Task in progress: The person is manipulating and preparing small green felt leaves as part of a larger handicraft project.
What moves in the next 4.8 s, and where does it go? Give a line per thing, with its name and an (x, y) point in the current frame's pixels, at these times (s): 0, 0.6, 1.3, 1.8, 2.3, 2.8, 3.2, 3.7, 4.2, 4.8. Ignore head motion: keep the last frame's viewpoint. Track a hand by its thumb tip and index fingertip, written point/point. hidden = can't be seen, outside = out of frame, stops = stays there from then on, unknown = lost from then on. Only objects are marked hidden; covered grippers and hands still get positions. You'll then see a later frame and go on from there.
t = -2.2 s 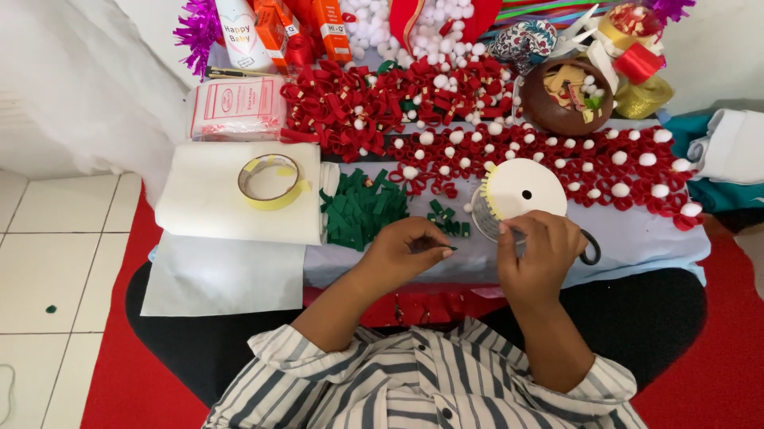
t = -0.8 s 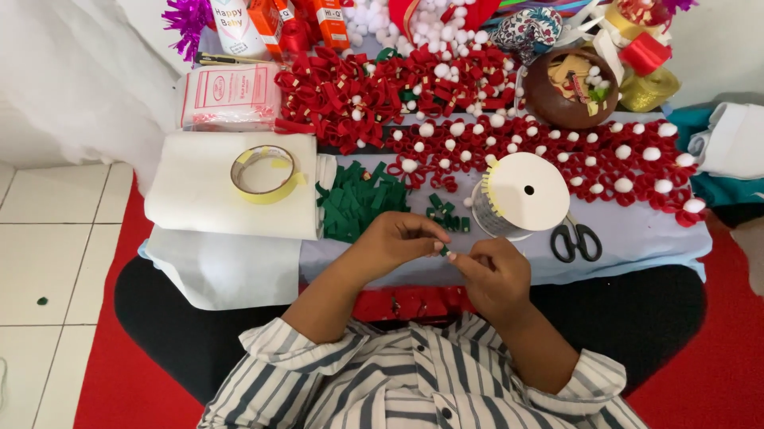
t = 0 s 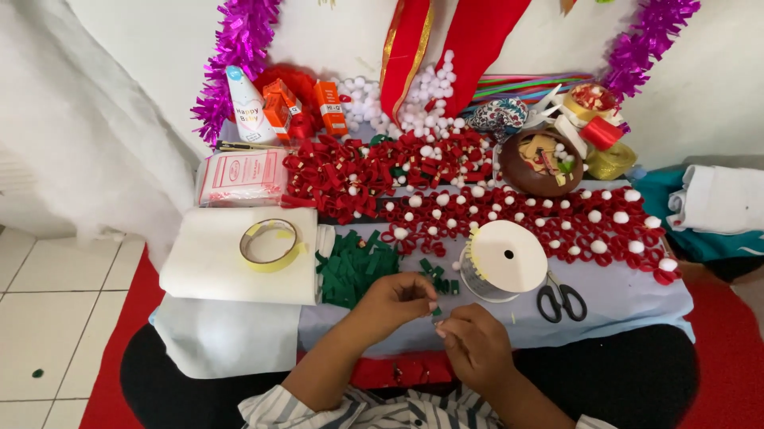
small green felt strip: (437, 313) (442, 305) (439, 304) (439, 307) (437, 305) (438, 294) stops
left hand: (430, 307)/(433, 301) (435, 301)/(441, 295) (435, 300)/(439, 294) (434, 300)/(439, 295) (434, 301)/(438, 294) (431, 293)/(438, 282) (432, 296)/(438, 289) (435, 300)/(439, 286) (435, 297)/(438, 291) (435, 298)/(440, 292)
right hand: (442, 332)/(441, 324) (452, 313)/(448, 312) (449, 310)/(441, 306) (447, 309)/(438, 306) (446, 307)/(435, 302) (443, 303)/(445, 295) (445, 298)/(443, 293) stops

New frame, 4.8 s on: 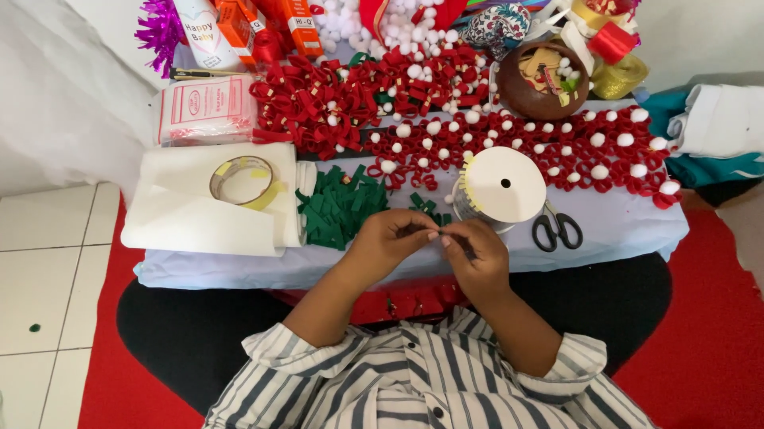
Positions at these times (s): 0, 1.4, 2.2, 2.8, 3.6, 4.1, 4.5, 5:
small green felt strip: (439, 234) (437, 239) (437, 242) (438, 242) (443, 245) (448, 239) (432, 217) hidden
left hand: (432, 235)/(437, 229) (434, 236)/(441, 233) (435, 241)/(438, 239) (436, 248)/(441, 233) (436, 248)/(440, 239) (439, 241)/(441, 234) (432, 222)/(427, 210) (387, 198)/(384, 192)
right hand: (446, 233)/(443, 231) (446, 239)/(438, 243) (443, 241)/(437, 244) (443, 245)/(443, 245) (445, 250)/(446, 240) (452, 253)/(459, 257) (432, 275)/(450, 292) (445, 257)/(455, 275)

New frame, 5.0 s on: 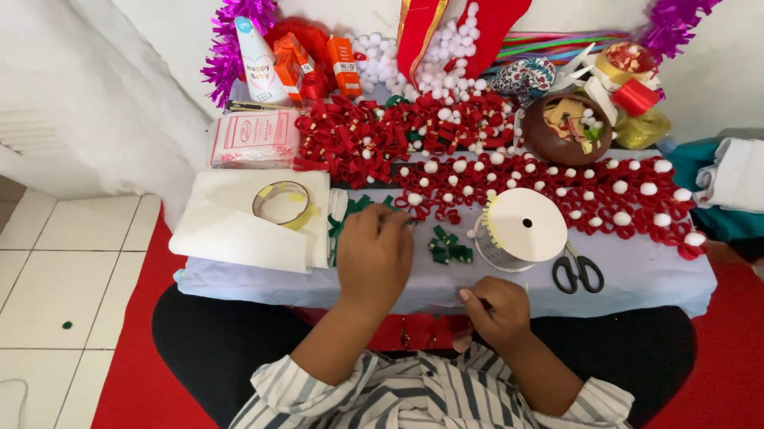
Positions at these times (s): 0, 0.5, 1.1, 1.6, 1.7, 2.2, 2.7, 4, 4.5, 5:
small green felt strip: hidden (431, 239) (464, 260) (467, 268) (468, 269) (466, 267) (463, 269) (458, 268) (456, 277) (469, 266)
left hand: (412, 224)/(410, 218) (429, 235)/(434, 232) (456, 263)/(461, 258) (462, 271)/(467, 265) (461, 271)/(467, 265) (458, 271)/(464, 266) (454, 274)/(462, 265) (456, 274)/(455, 256) (448, 271)/(454, 253) (461, 276)/(461, 258)
right hand: (462, 285)/(471, 304) (463, 276)/(467, 293) (472, 273)/(473, 256) (472, 273)/(466, 266) (473, 272)/(467, 266) (477, 269)/(469, 265) (473, 268)/(469, 267) (466, 271)/(463, 272) (464, 281)/(461, 277) (476, 272)/(469, 268)

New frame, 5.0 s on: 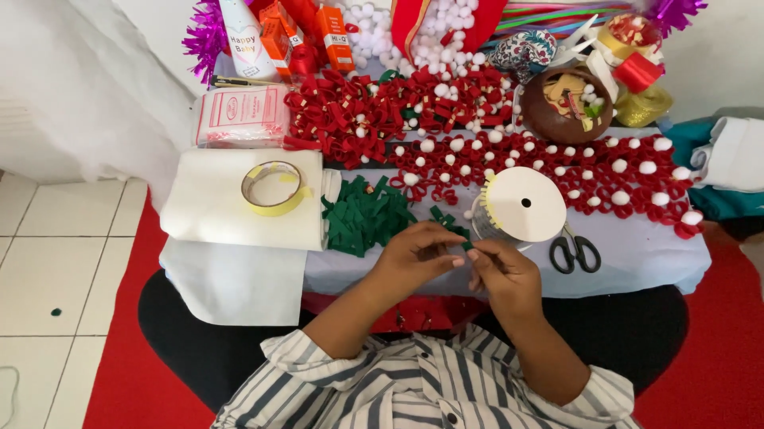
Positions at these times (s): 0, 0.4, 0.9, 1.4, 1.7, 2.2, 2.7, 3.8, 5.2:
small green felt strip: (467, 247) (457, 246) (449, 244) (450, 246) (451, 247) (458, 251) stops
tiny yellow tape piece: hidden hidden hidden hidden (494, 224) (465, 246) (460, 249) hidden hidden
left hand: (459, 257)/(459, 239) (448, 245)/(453, 241) (445, 242)/(450, 242) (446, 241)/(451, 242) (447, 241)/(452, 241) (453, 248)/(459, 246) stops
right hand: (474, 252)/(467, 248) (459, 258)/(454, 254) (478, 242)/(487, 241) (498, 224)/(500, 225) (500, 226)/(501, 227) (477, 248)/(474, 248) (470, 246)/(467, 248) (470, 248)/(466, 251) (467, 259)/(471, 249)

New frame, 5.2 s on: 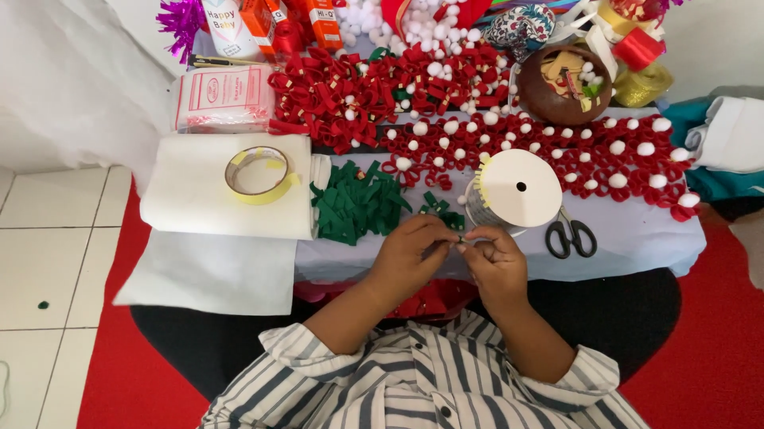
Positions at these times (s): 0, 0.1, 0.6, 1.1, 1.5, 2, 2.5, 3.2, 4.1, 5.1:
right hand: (462, 246)/(466, 237) (463, 247)/(466, 238) (464, 246)/(465, 241) (469, 244)/(463, 240) (470, 245)/(465, 241) (481, 239)/(474, 236) (467, 247)/(461, 244) stops

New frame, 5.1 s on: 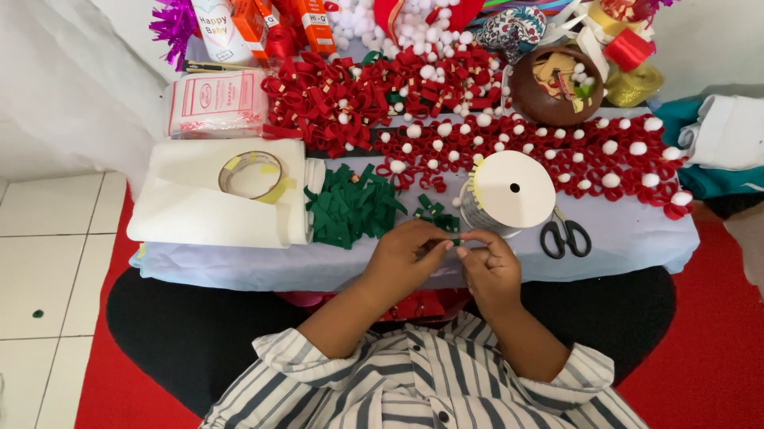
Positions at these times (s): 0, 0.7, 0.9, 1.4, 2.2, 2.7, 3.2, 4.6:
small green felt strip: (456, 242) (455, 245) (453, 242) (451, 243) (446, 237) (446, 233) (442, 232) hidden
left hand: (448, 242)/(450, 235) (450, 243)/(451, 239) (447, 239)/(449, 239) (449, 238)/(448, 241) (437, 228)/(441, 241) (435, 225)/(440, 239) (440, 234)/(445, 227) (392, 204)/(393, 192)
right hand: (464, 249)/(461, 241) (461, 248)/(457, 246) (460, 247)/(456, 244) (458, 247)/(454, 246) (455, 251)/(448, 234) (474, 250)/(458, 226) (468, 249)/(455, 231) (469, 253)/(455, 246)

